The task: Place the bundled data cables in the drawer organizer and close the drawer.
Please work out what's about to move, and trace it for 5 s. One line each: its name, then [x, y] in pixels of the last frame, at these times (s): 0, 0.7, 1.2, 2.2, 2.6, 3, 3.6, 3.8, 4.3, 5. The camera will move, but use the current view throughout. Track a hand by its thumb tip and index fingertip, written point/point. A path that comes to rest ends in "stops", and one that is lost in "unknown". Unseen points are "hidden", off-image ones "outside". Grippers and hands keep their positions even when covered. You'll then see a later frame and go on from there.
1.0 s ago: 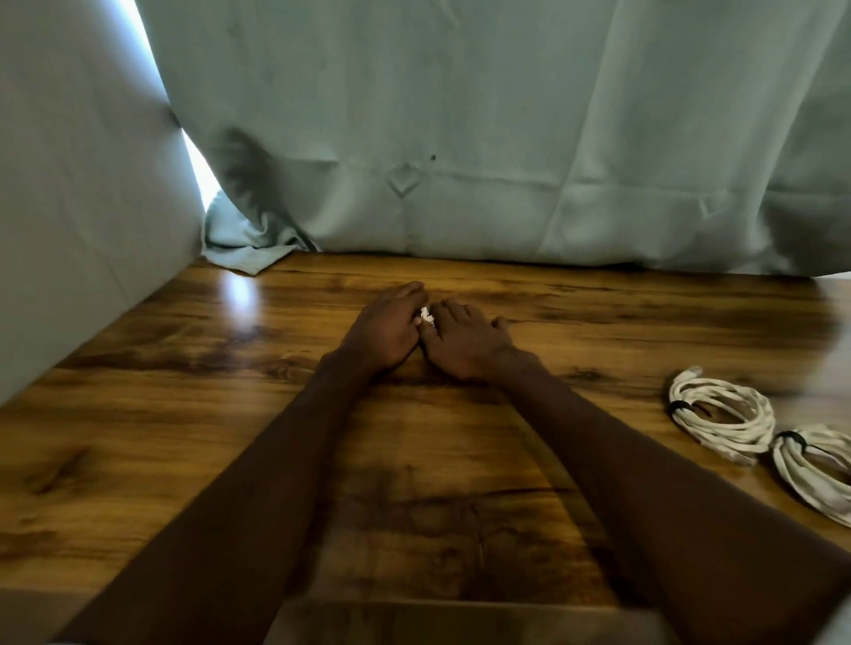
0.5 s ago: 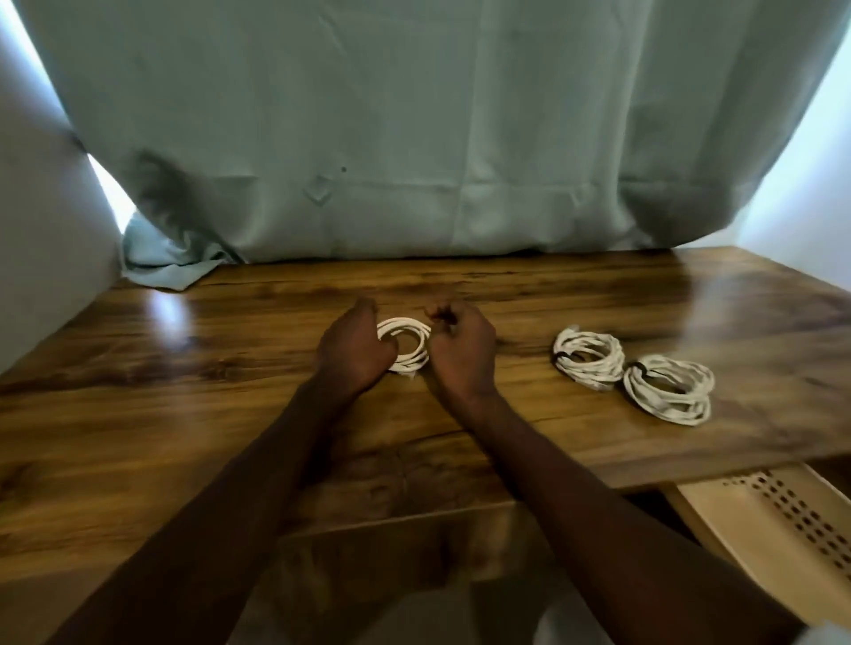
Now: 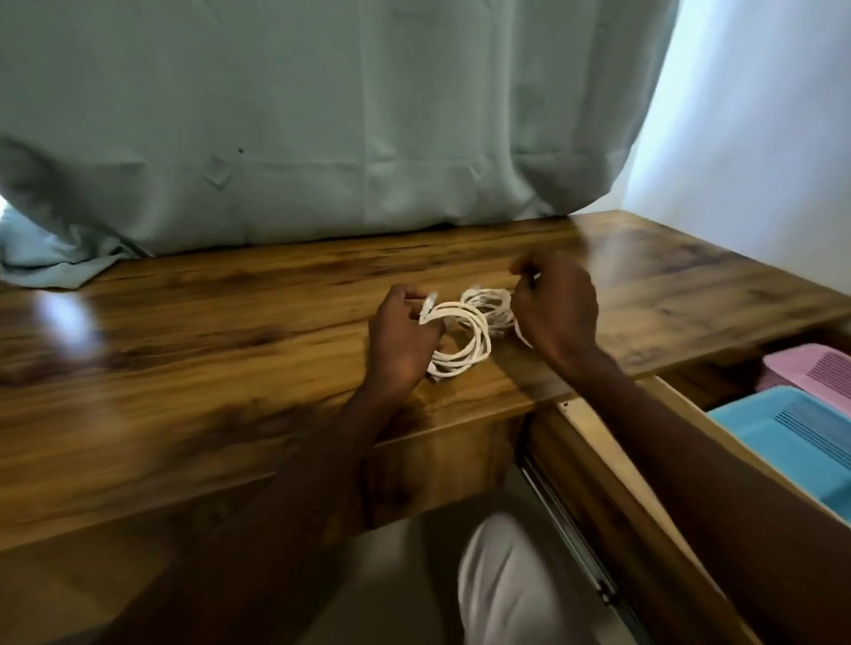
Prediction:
coiled white data cable: [456, 338] [649, 384] [681, 498] [667, 496] [667, 496] [667, 496] [667, 496] [667, 496] [667, 496] hidden
coiled white data cable: [524, 330] [648, 322] [781, 435] [793, 464] [793, 464] [793, 464] [793, 464] [793, 464] [793, 464] hidden
coiled white data cable: [488, 309] [488, 309] [488, 309] [487, 311] [637, 310] outside outside outside outside hidden
wooden desk drawer: [718, 492] [718, 492] [718, 492] [718, 492] [718, 492] [718, 492] [718, 492] [718, 492] outside [722, 448]
left hand: [443, 326]/[427, 300] [629, 359]/[609, 376] [675, 470]/[665, 442] [507, 331]/[462, 308] [642, 355]/[615, 333] [769, 403]/[717, 332] [767, 405]/[719, 334] outside/[835, 399] outside [788, 457]/[690, 331]
right hand: [525, 283]/[513, 272] [676, 343]/[681, 352] [827, 442]/[845, 442] [491, 295]/[509, 301] [637, 313]/[649, 324] outside outside outside outside [745, 381]/[749, 328]

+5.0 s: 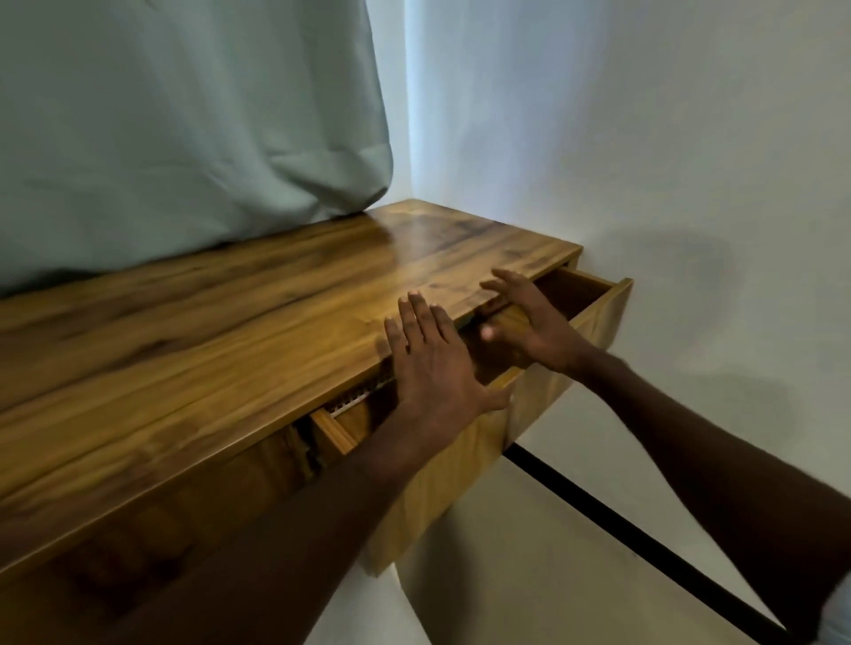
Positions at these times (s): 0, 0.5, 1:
wooden desk drawer: [485, 392] [453, 373] [452, 368]
left hand: [515, 386]/[430, 299] [441, 352]/[413, 321] [420, 340]/[412, 328]
right hand: [481, 332]/[482, 285] [449, 351]/[451, 310] [447, 347]/[448, 315]

